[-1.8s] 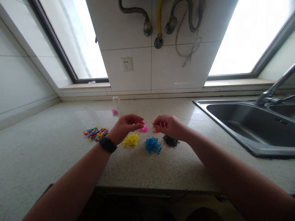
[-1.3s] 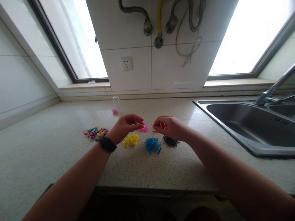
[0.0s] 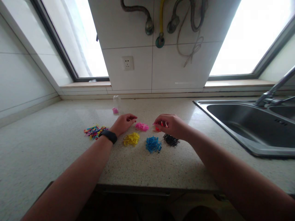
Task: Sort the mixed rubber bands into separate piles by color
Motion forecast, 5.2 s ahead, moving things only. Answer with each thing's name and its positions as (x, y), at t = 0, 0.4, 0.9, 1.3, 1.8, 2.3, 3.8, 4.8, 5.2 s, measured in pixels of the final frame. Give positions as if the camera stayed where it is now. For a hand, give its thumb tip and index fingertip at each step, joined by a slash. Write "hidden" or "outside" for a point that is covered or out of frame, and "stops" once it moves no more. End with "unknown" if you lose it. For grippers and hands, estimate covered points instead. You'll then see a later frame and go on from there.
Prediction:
pink rubber band: (154, 124) (154, 122) (155, 121) (153, 122) (148, 124) (145, 125) hidden hidden hidden
left hand: (136, 120)/(138, 119) (135, 121)/(137, 120) (136, 120)/(137, 121) (136, 120)/(137, 121) (136, 120)/(137, 120) (136, 120)/(137, 121) (112, 122)/(115, 120) (108, 126)/(107, 128) (108, 125)/(107, 127)
right hand: (157, 126)/(156, 126) (157, 124)/(156, 123) (160, 122)/(158, 123) (157, 124)/(156, 125) (149, 124)/(149, 124) (146, 125)/(147, 124) (168, 119)/(168, 120) stops

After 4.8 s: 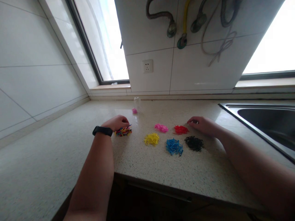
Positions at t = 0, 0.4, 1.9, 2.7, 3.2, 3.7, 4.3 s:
pink rubber band: hidden (130, 125) (147, 119) (158, 119) (158, 125) (156, 127) hidden
left hand: (130, 125)/(128, 127) (130, 124)/(128, 126) (147, 120)/(147, 120) (155, 121)/(155, 119) (157, 125)/(157, 125) (156, 128)/(157, 128) (148, 124)/(147, 125)

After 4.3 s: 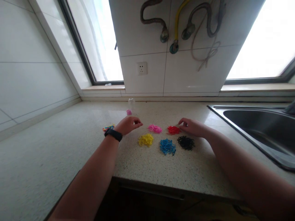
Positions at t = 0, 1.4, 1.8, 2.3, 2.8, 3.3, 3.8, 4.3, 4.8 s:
blue rubber band: hidden hidden hidden hidden (126, 127) (131, 124) (155, 119) (170, 122) (165, 129)
red rubber band: hidden hidden hidden hidden hidden (129, 125) (153, 120) (169, 123) (163, 129)
left hand: (143, 125)/(142, 126) (123, 111)/(125, 115) (124, 111)/(125, 116) (125, 111)/(125, 116) (125, 112)/(125, 116) (126, 112)/(126, 117) (131, 115)/(131, 120) (150, 123)/(149, 125) (163, 132)/(162, 132)
right hand: (180, 127)/(179, 125) (127, 129)/(128, 127) (128, 127)/(128, 127) (128, 127)/(129, 127) (129, 127)/(130, 127) (134, 125)/(134, 124) (158, 120)/(158, 120) (173, 126)/(172, 126) (168, 131)/(168, 131)

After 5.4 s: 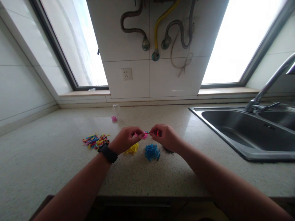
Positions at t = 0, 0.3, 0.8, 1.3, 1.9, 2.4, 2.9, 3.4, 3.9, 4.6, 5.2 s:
blue rubber band: (148, 133) (148, 133) (151, 128) (156, 124) (155, 126) (155, 128) (155, 128) (153, 130) (153, 130) (155, 129) (156, 130)
right hand: (151, 135)/(151, 135) (151, 134)/(151, 135) (153, 130)/(153, 131) (159, 126)/(160, 129) (158, 126)/(158, 129) (157, 127)/(157, 131) (158, 128)/(158, 130) (156, 130)/(157, 129) (156, 133)/(157, 131) (157, 130)/(159, 129) (158, 127)/(159, 130)

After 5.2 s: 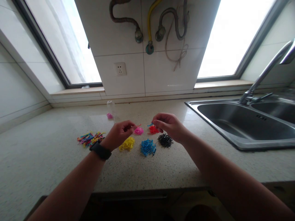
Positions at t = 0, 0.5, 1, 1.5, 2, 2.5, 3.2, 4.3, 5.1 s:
blue rubber band: (150, 125) (151, 124) (151, 124) (150, 126) (147, 140) hidden hidden hidden hidden
left hand: (136, 128)/(136, 130) (137, 127)/(136, 130) (137, 128)/(136, 131) (136, 128)/(136, 131) (134, 127)/(134, 129) (135, 127)/(136, 131) (139, 125)/(140, 127) (141, 128)/(143, 126) (119, 122)/(121, 122)
right hand: (152, 122)/(154, 124) (152, 122)/(153, 125) (152, 120)/(155, 125) (152, 121)/(155, 126) (147, 139)/(148, 140) (150, 138)/(151, 139) (157, 125)/(156, 127) (159, 126)/(158, 127) (165, 122)/(164, 123)

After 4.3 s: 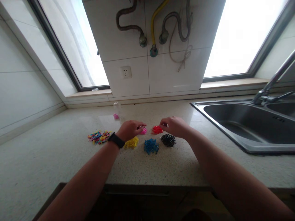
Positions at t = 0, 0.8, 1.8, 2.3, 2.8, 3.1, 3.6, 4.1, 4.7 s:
yellow rubber band: hidden hidden hidden hidden hidden hidden (117, 125) (120, 127) (122, 131)
left hand: (145, 128)/(147, 126) (125, 122)/(127, 122) (108, 115)/(110, 116) (105, 121)/(106, 122) (110, 130)/(111, 130) (111, 131)/(112, 131) (116, 126)/(116, 127) (119, 126)/(120, 126) (121, 128)/(121, 129)
right hand: (162, 126)/(161, 127) (168, 122)/(168, 124) (167, 123)/(167, 124) (167, 124)/(167, 125) (167, 125)/(166, 126) (166, 125)/(166, 126) stops

